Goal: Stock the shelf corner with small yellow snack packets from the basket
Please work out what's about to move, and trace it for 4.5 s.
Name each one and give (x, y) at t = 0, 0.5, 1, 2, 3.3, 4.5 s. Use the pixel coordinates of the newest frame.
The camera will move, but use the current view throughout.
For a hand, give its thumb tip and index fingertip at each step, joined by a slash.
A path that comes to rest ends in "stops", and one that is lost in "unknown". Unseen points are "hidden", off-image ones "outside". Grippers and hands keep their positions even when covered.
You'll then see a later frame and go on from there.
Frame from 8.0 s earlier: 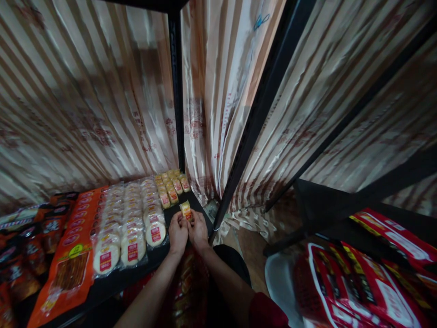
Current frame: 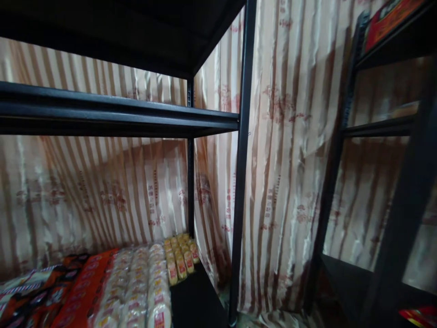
small yellow snack packet: hidden hidden (186, 320) (187, 298) (190, 309) (195, 266)

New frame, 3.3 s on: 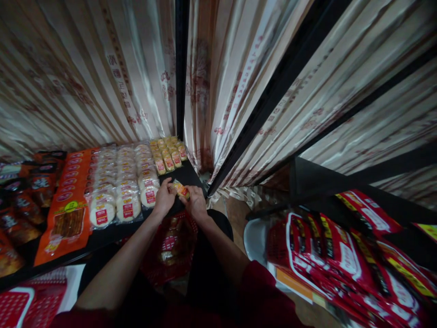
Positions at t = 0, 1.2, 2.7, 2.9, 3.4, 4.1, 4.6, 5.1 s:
small yellow snack packet: (181, 190) (186, 164) (183, 154) stops
left hand: (174, 189)/(172, 178) (178, 171)/(181, 163) (178, 175)/(181, 167) stops
right hand: (183, 198)/(184, 188) (188, 173)/(189, 169) (185, 165)/(185, 163) (186, 165)/(186, 162) (186, 166)/(184, 162) (186, 168)/(185, 160) stops

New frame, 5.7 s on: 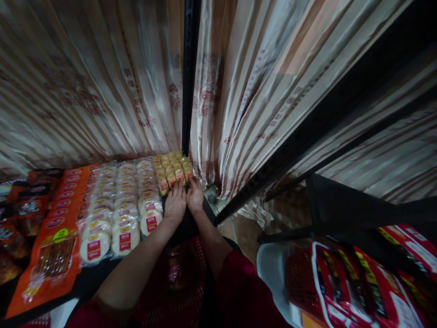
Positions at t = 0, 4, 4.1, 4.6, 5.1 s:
left hand: (182, 197)/(185, 187) (169, 281)/(171, 279) (169, 278)/(171, 277) (173, 281)/(177, 280) (172, 280)/(170, 280)
right hand: (192, 189)/(189, 178) (172, 283)/(169, 286) (172, 282)/(169, 283) (172, 289)/(170, 264) (179, 287)/(177, 277)

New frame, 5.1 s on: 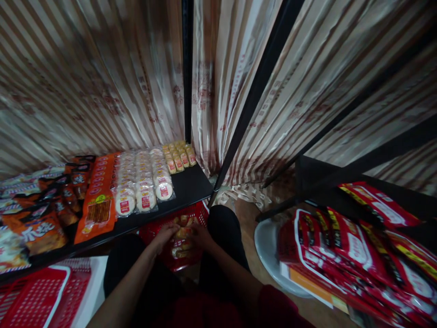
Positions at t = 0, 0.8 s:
left hand: (183, 227)/(181, 230) (183, 217)/(184, 215)

